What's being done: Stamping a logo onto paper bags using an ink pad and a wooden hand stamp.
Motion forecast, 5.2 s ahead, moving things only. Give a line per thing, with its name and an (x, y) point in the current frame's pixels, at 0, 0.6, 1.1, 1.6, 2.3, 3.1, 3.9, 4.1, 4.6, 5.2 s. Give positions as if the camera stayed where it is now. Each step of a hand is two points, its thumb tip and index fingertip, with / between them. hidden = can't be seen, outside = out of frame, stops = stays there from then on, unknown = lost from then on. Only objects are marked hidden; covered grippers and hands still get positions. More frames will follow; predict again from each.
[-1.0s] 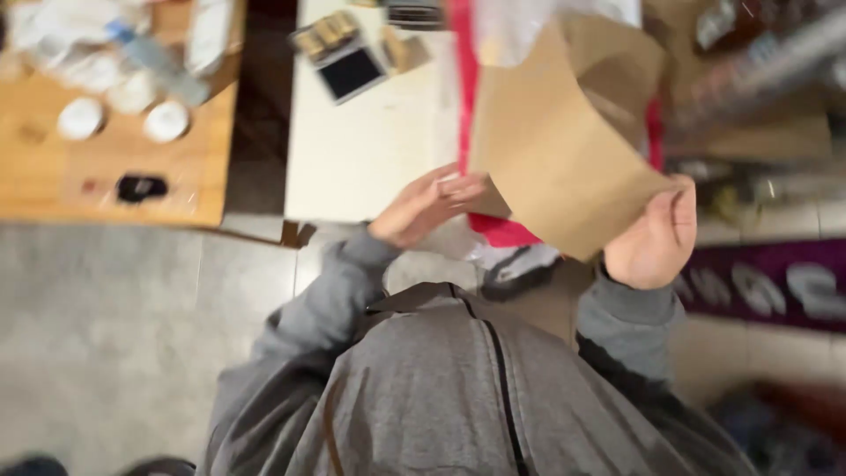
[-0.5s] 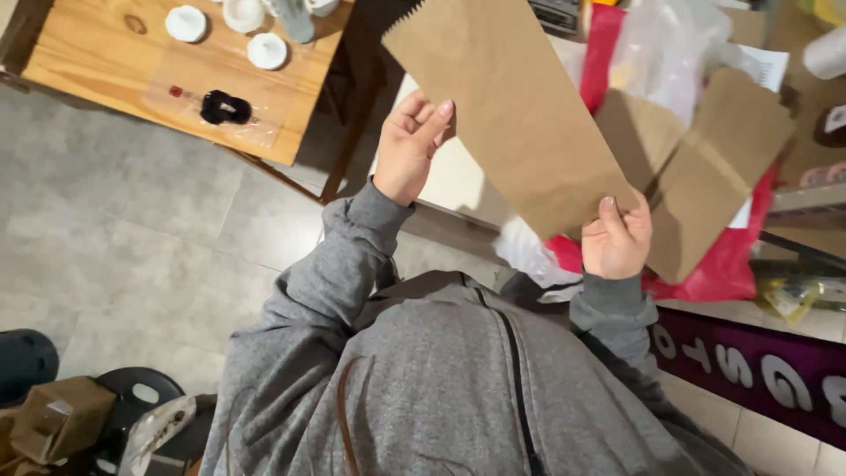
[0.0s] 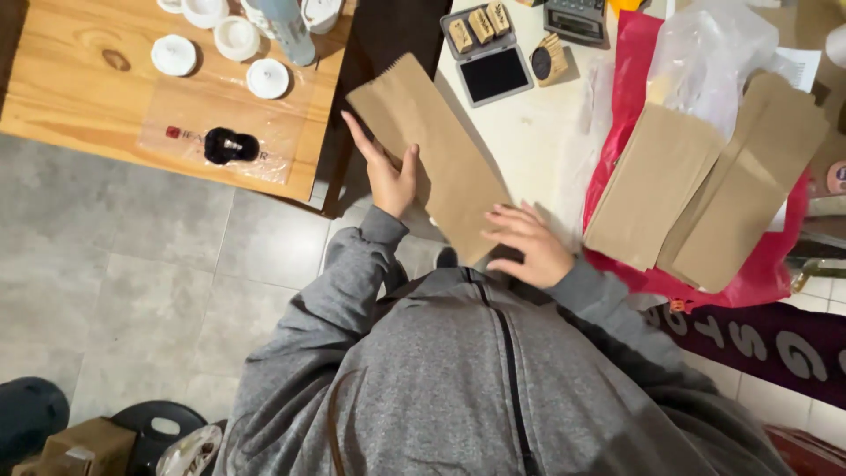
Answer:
brown paper bag with serrated edge: (430, 156) (443, 151) (477, 141) stops
small wooden stamp: (460, 36) (441, 20) (505, 57) (509, 56) (496, 115) (522, 45) (500, 159) (502, 31) (478, 17) (478, 17)
small wooden stamp: (498, 17) (498, 17) (498, 17) (498, 17) (498, 17) (498, 17) (498, 17) (498, 17) outside (519, 46)
left hand: (412, 151)/(350, 117) (412, 167)/(406, 118) (450, 168)/(424, 116) (478, 181)/(448, 119) (481, 188)/(445, 118) (474, 178)/(447, 118) (465, 159)/(443, 108) (459, 164)/(440, 113) (456, 162)/(436, 112) (459, 168)/(438, 119)
right hand: (492, 261)/(486, 231) (448, 31)/(455, 20) (504, 69)/(504, 75) (503, 67)/(508, 65) (494, 128)/(498, 122) (528, 58)/(523, 55) (517, 158)/(517, 157) (510, 47)/(512, 40) outside (527, 64)/(523, 61)

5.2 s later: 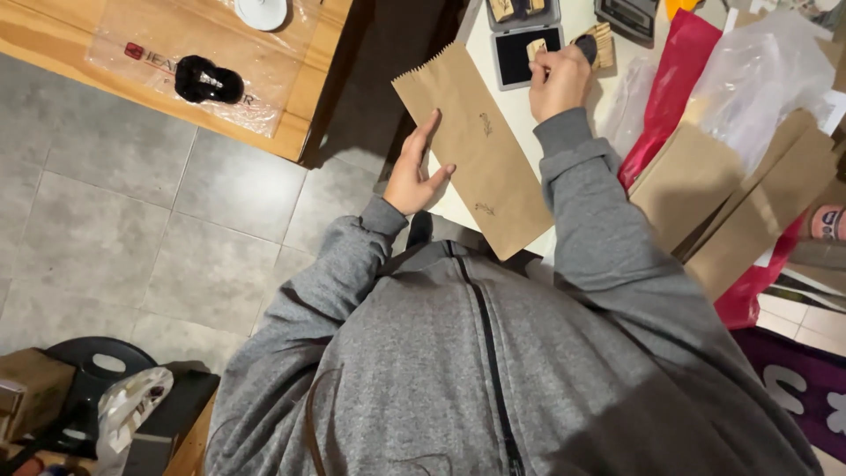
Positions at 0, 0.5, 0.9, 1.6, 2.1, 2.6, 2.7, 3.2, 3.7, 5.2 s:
small wooden stamp: (537, 52) (532, 171) (549, 107) (452, 136) (552, 16) outside stops
large wooden stamp with round logo: (596, 48) (596, 48) (596, 48) (596, 48) (593, 50) (590, 51) (588, 54) (542, 49) (536, 49) (594, 34)
left hand: (449, 169)/(437, 116) (451, 166)/(437, 112) (457, 167)/(438, 113) (466, 189)/(425, 100) (456, 192)/(424, 109) (456, 192)/(424, 108) (457, 192)/(425, 111) (462, 189)/(428, 108) (461, 184)/(429, 109) (447, 168)/(428, 113)
right hand: (541, 66)/(538, 63) (532, 187)/(536, 176) (548, 114)/(552, 121) (463, 146)/(461, 143) (551, 42)/(553, 31) (595, 71)/(609, 57) (594, 72)/(602, 58) (528, 61)/(550, 41) (521, 60)/(540, 44) (613, 28)/(616, 32)

